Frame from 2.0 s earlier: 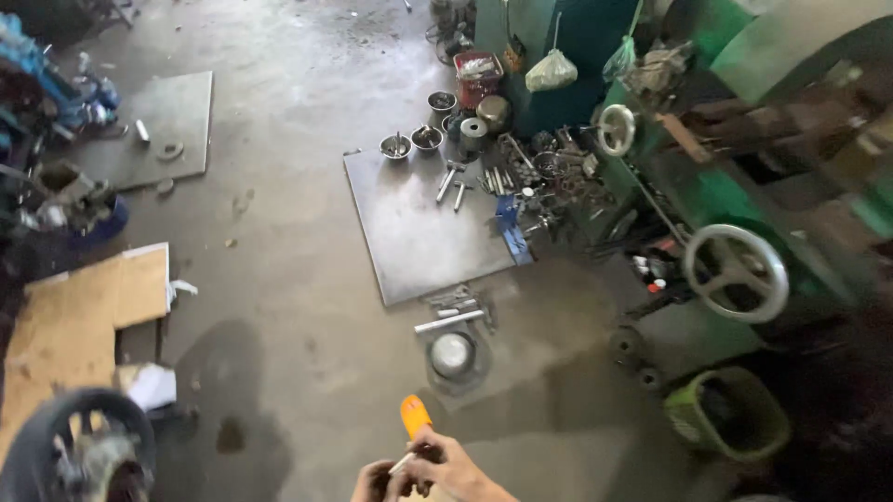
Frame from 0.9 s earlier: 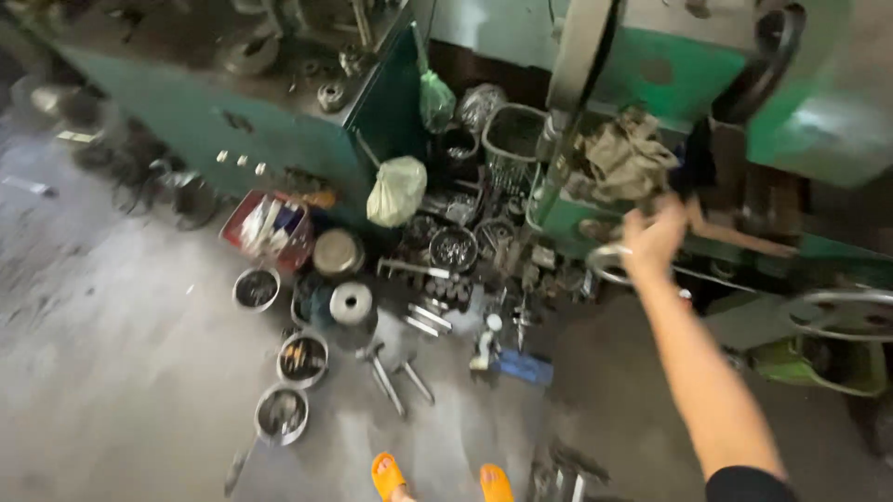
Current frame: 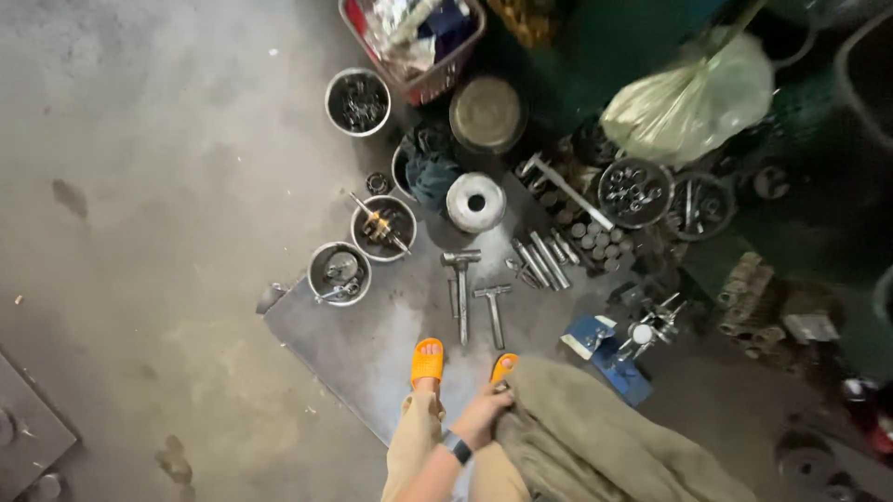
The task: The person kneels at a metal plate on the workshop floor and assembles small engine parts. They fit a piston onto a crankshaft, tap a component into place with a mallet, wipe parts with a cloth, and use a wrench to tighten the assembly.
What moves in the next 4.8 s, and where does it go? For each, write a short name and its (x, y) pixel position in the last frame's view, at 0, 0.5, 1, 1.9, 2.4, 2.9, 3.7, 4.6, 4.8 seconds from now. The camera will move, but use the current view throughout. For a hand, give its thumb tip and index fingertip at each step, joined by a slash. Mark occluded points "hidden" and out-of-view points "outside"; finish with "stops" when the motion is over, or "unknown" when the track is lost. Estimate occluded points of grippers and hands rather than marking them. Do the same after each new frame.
khaki cloth rag: (607, 439) (464, 316) (457, 351) (469, 374) stops
large steel hammer: (462, 289) (462, 289) (462, 289) (473, 295) (483, 280) (540, 319) (516, 319) stops
cylindrical steel stand with center hole: (476, 202) (476, 202) (476, 202) (476, 202) (476, 202) (476, 202) (476, 202) (475, 236) (478, 234)
short steel crank pin: hidden hidden hidden (463, 359) (446, 321) (448, 315) (446, 308) (431, 322) (433, 328)
left hand: (512, 394)/(516, 387) (404, 352)/(402, 331) (421, 352)/(423, 335) (461, 375)/(464, 368) (446, 322)/(445, 318) (444, 319)/(444, 316) (449, 312)/(448, 306) (443, 315)/(445, 313) (443, 317)/(445, 315)

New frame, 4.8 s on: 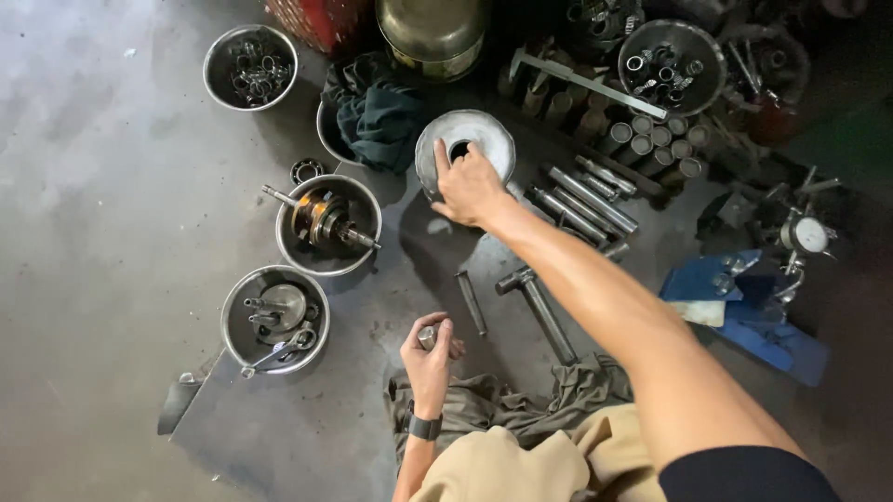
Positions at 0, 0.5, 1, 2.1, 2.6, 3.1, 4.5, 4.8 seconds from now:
cylindrical steel stand with center hole: (465, 156) (478, 192) stops
crankshaft half with round web: (280, 305) (280, 305) (280, 305) (269, 274) (514, 195) (533, 162) (490, 212) (490, 219)
short steel crank pin: (427, 336) (451, 306) hidden (403, 301) hidden hidden hidden hidden
left hand: (447, 322)/(449, 318) (462, 300)/(462, 298) (434, 334)/(436, 308) (254, 265)/(239, 273) (481, 202)/(471, 199) (433, 238)/(429, 233) (507, 230)/(476, 169) (511, 237)/(482, 176)
right hand: (436, 209)/(442, 140) (439, 234)/(460, 174) (421, 253)/(416, 240) (410, 236)/(391, 211) (549, 197)/(506, 187) (517, 191)/(541, 119) (616, 208)/(624, 192) (669, 218)/(677, 221)

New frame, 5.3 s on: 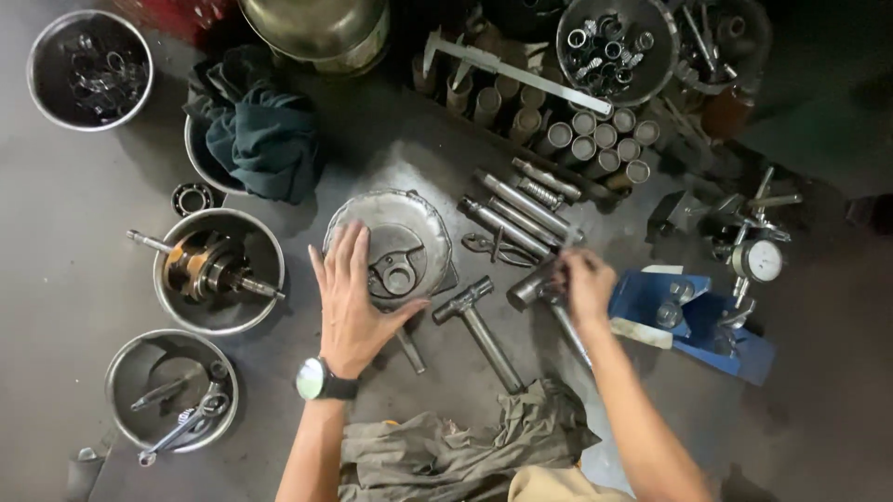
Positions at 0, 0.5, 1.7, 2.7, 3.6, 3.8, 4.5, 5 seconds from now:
steel punch with coiled spring: (537, 192) (537, 192) (497, 301) hidden (446, 331) (419, 245) (393, 242) (382, 243)
small thin metal punch: (569, 248) (374, 315) (364, 231) (365, 235) (376, 248) (384, 256) (373, 249) (384, 256)
left hand: (420, 293)/(368, 231) (384, 323)/(390, 308) (374, 251)/(369, 240) (375, 252)/(370, 241) (382, 264)/(372, 244) (384, 271)/(377, 250) (374, 271)/(371, 250) (380, 276)/(379, 250)
right hand: (570, 250)/(565, 254) (500, 250)/(493, 238) (490, 322)/(479, 294) (418, 424)/(400, 391) (416, 344)/(408, 319) (401, 266)/(402, 239) (375, 258)/(385, 228) (369, 259)/(376, 227)

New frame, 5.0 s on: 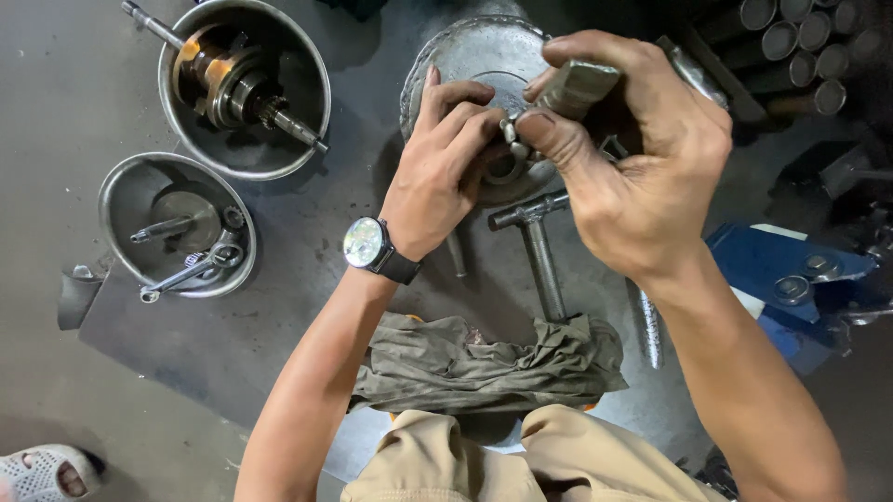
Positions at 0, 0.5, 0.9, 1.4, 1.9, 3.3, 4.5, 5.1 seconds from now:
crankshaft half with round web: (497, 112) (497, 112) (497, 112) (497, 112) (497, 112) (489, 135) stops
steel punch with coiled spring: (558, 100) (604, 204) (536, 248) (497, 274) stops
small thin metal punch: (504, 127) (416, 163) (477, 254) hidden hidden hidden hidden hidden
left hand: (486, 154)/(505, 115) (442, 169)/(446, 145) (488, 268)/(473, 247) (584, 261)/(596, 209) (397, 219)/(395, 193) (487, 213)/(451, 91) (486, 199)/(424, 75) (447, 214)/(390, 142)
right hand: (531, 122)/(561, 68) (555, 211)/(568, 188) (509, 261)/(513, 244) (735, 178)/(730, 172) (772, 139)/(792, 137) (502, 212)/(514, 84) (505, 198)/(529, 53) (521, 211)/(579, 89)

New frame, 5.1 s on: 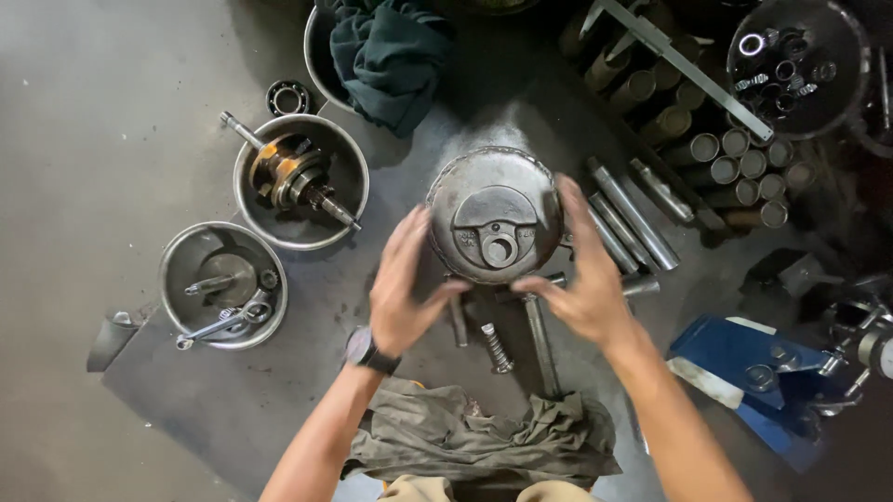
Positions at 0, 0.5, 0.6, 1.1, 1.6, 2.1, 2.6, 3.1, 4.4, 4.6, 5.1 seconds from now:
crankshaft half with round web: (495, 229) (495, 229) (495, 229) (495, 229) (505, 223) (509, 220) (507, 219) (506, 214) (497, 227) stops
short steel crank pin: hidden (435, 312) (449, 319) (531, 360) (512, 382) (508, 380) (507, 371) (503, 349) (525, 310) (526, 317) (529, 319)
left hand: (458, 283)/(419, 222) (432, 325)/(428, 301) (443, 333)/(438, 306) (504, 308)/(486, 243) (517, 264)/(491, 154) (514, 261)/(487, 148) (515, 265)/(489, 154) (514, 270)/(489, 162) (506, 293)/(505, 273) (505, 288)/(506, 272) (504, 283)/(505, 268)
right hand: (521, 283)/(567, 195) (498, 346)/(497, 336) (496, 343)/(496, 323) (515, 381)/(523, 341) (505, 407)/(513, 357) (501, 406)/(507, 353) (501, 391)/(507, 342) (496, 367)/(502, 322) (532, 296)/(533, 279) (534, 312)/(539, 292) (539, 317)/(548, 293)

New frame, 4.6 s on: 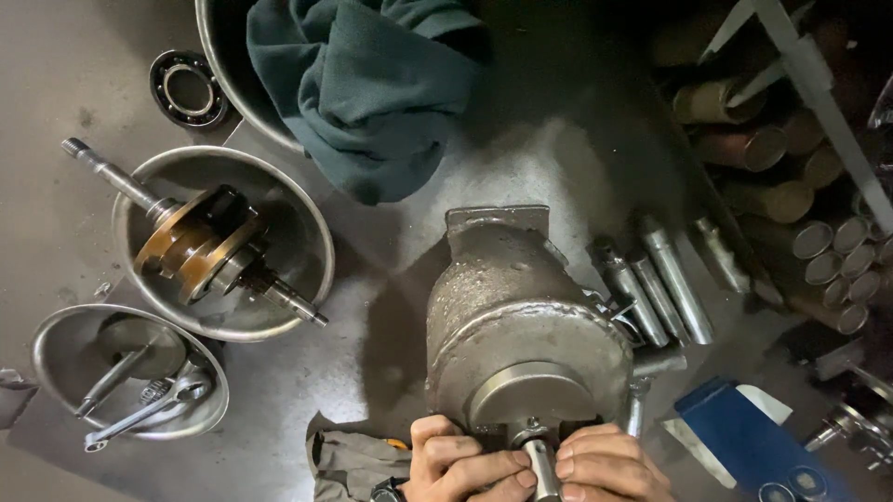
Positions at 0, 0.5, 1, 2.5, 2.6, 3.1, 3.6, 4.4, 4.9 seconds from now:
large steel hammer: (639, 390) (639, 390) (639, 390) (639, 390) (639, 390) (639, 390) (622, 367) (634, 450) (641, 465)
cylindrical steel stand with center hole: (523, 339) (523, 339) (523, 339) (523, 339) (523, 339) (523, 339) (513, 320) (518, 367) (518, 367)
crankshaft half with round web: (532, 406) (531, 401) (530, 403) (537, 411) (538, 413) (532, 406) (526, 382) (523, 406) (511, 385)
short steel crank pin: (543, 470) (543, 462) (543, 462) (544, 456) (544, 458) (546, 473) (525, 414) (522, 408) (526, 392)
left hand: (527, 469)/(536, 470) (528, 462)/(535, 460) (529, 457)/(537, 456) (538, 456)/(522, 457) (537, 460)/(533, 460) (523, 465)/(530, 449) (506, 418)/(515, 402) (519, 411)/(517, 396) (520, 403)/(526, 380)
right hand: (560, 494)/(573, 477) (561, 479)/(579, 460) (557, 473)/(580, 459) (579, 476)/(582, 469) (579, 480)/(584, 472) (550, 487)/(569, 476) (618, 389)/(646, 376) outside outside

